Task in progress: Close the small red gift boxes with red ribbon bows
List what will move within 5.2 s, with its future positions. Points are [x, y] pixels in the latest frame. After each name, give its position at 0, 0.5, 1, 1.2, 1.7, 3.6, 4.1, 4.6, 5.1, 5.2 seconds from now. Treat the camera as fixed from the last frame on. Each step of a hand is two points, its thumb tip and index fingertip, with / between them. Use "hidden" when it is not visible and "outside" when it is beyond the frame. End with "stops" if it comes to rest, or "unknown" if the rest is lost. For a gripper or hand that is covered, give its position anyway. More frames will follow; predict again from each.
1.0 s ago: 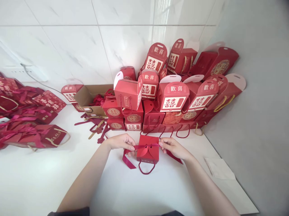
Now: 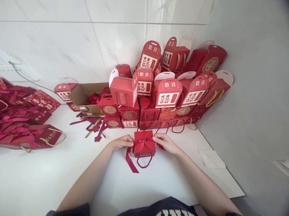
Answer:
left hand: [133, 145]/[132, 152] [131, 144]/[133, 151] [128, 133]/[126, 137] [125, 124]/[123, 130] [140, 128]/[144, 140] unknown
right hand: [153, 138]/[156, 145] [155, 137]/[158, 145] [156, 137]/[157, 140] [156, 131]/[154, 131] [152, 139]/[147, 136] [181, 131]/[177, 133] [177, 140]/[175, 139] [178, 130]/[177, 138] [153, 134]/[156, 142] [152, 137]/[157, 144]

